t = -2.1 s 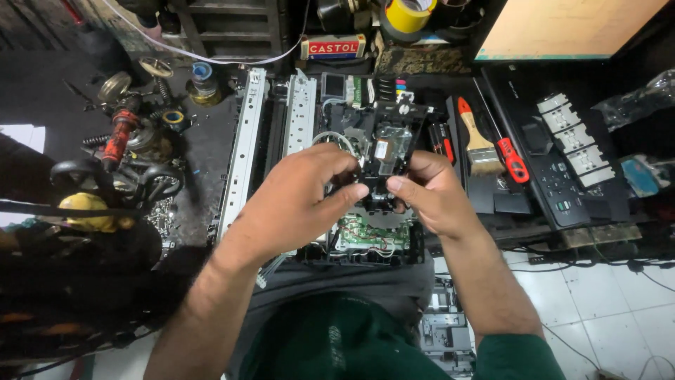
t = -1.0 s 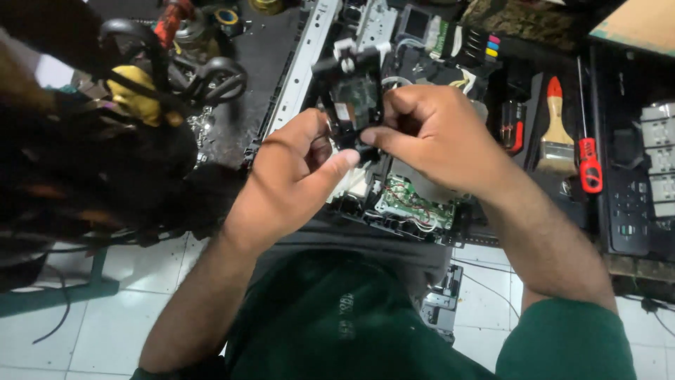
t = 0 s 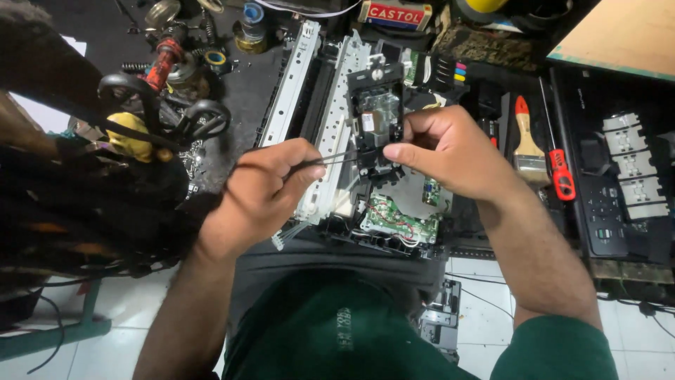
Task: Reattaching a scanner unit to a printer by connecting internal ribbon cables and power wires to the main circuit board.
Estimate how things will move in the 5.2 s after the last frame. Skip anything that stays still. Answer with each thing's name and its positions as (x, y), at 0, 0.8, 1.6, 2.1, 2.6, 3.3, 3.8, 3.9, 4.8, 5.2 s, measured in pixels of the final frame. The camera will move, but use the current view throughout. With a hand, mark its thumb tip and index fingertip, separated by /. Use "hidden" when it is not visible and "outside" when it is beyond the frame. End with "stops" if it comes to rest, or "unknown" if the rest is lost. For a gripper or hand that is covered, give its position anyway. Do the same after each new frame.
black print head carriage: (377, 116) (342, 121) (307, 153) (298, 166) (292, 119) (292, 137) (293, 138) (295, 138) (305, 187) (304, 193)
thin black drive belt: (337, 158) (321, 162) (282, 189) (274, 200) (279, 153) (276, 174) (273, 174) (275, 175) (304, 226) (307, 231)
ink tube ribbon with white connector: (290, 233) (290, 233) (317, 216) (325, 211) (326, 120) (274, 150) stops
left hand: (321, 167)/(326, 169) (348, 167)/(346, 171) (303, 196)/(297, 189) (300, 204)/(291, 196) (300, 161)/(291, 156) (303, 176)/(295, 174) (299, 177)/(291, 189) (298, 176)/(289, 190) (299, 245)/(295, 231) (301, 259)/(302, 245)
right hand: (383, 152)/(405, 166) (355, 156)/(380, 165) (341, 217)/(349, 205) (329, 212)/(341, 204) (316, 140)/(318, 128) (316, 160)/(314, 150) (322, 163)/(318, 164) (321, 164)/(318, 165) (327, 187)/(353, 188) (320, 193)/(341, 199)

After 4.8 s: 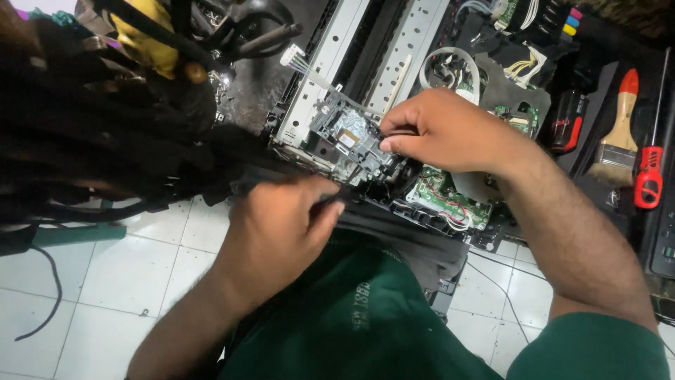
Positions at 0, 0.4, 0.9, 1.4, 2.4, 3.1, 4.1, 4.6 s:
black print head carriage: (356, 140) (351, 147) (348, 149) stops
left hand: (339, 210)/(336, 191) (340, 228)/(341, 209) (325, 203)/(319, 185) (318, 125)/(299, 116) (317, 129)/(305, 111) (313, 127)/(309, 106) (309, 129)/(301, 114) (310, 139)/(300, 108)
right hand: (382, 145)/(417, 153) (371, 150)/(396, 163) (371, 151)/(388, 161) (370, 149)/(385, 161) (392, 165)/(387, 158) (395, 166)/(388, 154) (388, 165)/(382, 149) (386, 165)/(381, 147)

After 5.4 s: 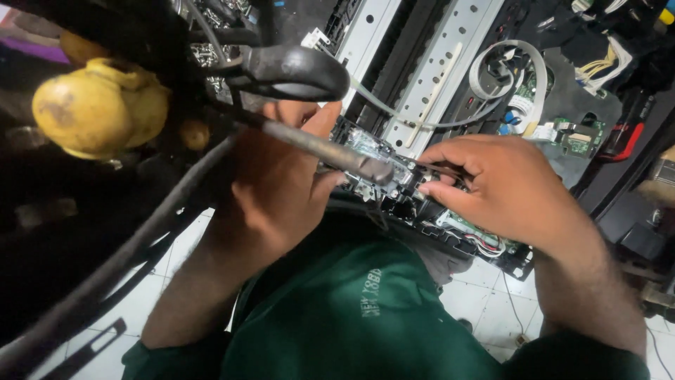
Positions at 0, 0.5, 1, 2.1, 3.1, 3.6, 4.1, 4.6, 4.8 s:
black print head carriage: (374, 164) (373, 173) (371, 171) (381, 168) (384, 171) (390, 171) (388, 175) (393, 171) (392, 154)
left hand: (345, 179)/(339, 104) (343, 198)/(327, 118) (324, 142)/(336, 96) (339, 154)/(338, 115) (252, 153)/(258, 112) (312, 109)/(304, 93) (313, 104)/(319, 106) (340, 120)/(343, 118) (341, 114)/(349, 101)
right hand: (425, 191)/(417, 166) (421, 208)/(429, 149) (409, 212)/(429, 166) (419, 216)/(412, 159) (401, 212)/(412, 159) (404, 207)/(415, 158) (404, 209)/(416, 159) (406, 201)/(416, 160) (409, 194)/(422, 146)

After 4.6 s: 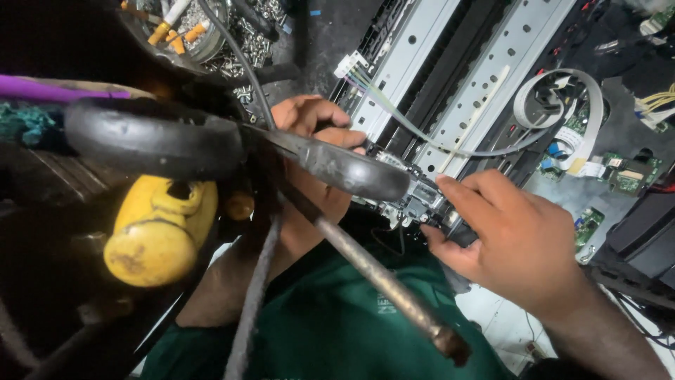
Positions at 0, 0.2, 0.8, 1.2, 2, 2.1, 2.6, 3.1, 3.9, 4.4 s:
black print head carriage: (416, 195) (415, 179) (428, 173) (422, 176) (422, 176) (424, 182) (398, 215) (423, 238) hidden hidden
open printer chassis: (509, 129) (509, 129) (509, 129) (509, 129) (511, 125) (512, 128) (494, 197) (518, 245) (511, 223) (530, 215)
ink tube ribbon with white connector: (395, 114) (395, 114) (395, 114) (395, 114) (395, 114) (415, 116) (430, 180) hidden hidden hidden
left hand: (363, 146)/(367, 141) (365, 144)/(374, 128) (399, 153)/(384, 117) (352, 253)/(358, 222) outside outside (510, 29)/(447, 7) outside/(564, 15) outside/(624, 53) unknown
right hand: (426, 226)/(440, 186) (430, 220)/(448, 172) (449, 224)/(477, 158) (613, 252)/outside outside outside/(664, 175) (629, 355)/(635, 277) outside/(595, 340) (468, 367)/(483, 363) outside/(549, 345)

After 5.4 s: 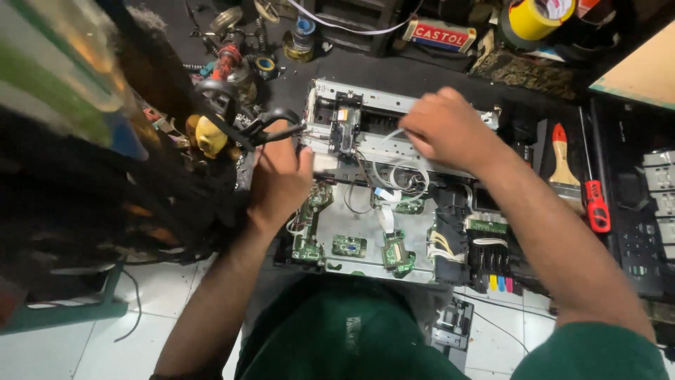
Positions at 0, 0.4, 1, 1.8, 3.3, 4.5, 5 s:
thin black drive belt: (364, 158) (364, 158) (364, 158) (369, 154) (412, 139) (416, 147) (422, 148)
ink tube ribbon with white connector: (392, 137) (430, 155) stops
left hand: (308, 151)/(291, 127) (305, 148)/(290, 134) (295, 148)/(293, 138) (303, 144)/(306, 139) (307, 138)/(307, 125) (304, 142)/(305, 138) (302, 135)/(311, 137)
right hand: (409, 134)/(409, 133) (470, 181)/(468, 174) (444, 168)/(440, 152) (384, 170)/(385, 170) (480, 132)/(485, 132) (495, 158)/(498, 158) (495, 162)/(498, 163)

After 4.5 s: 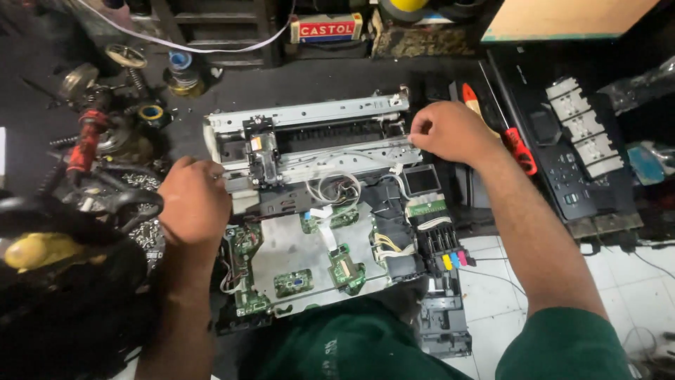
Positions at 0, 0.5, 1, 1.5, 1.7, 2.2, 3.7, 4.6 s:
left hand: (221, 179)/(222, 174) (208, 178)/(220, 176) (208, 182)/(218, 172) (211, 180)/(221, 177) (213, 176)/(223, 178) (215, 180)/(223, 179) stops

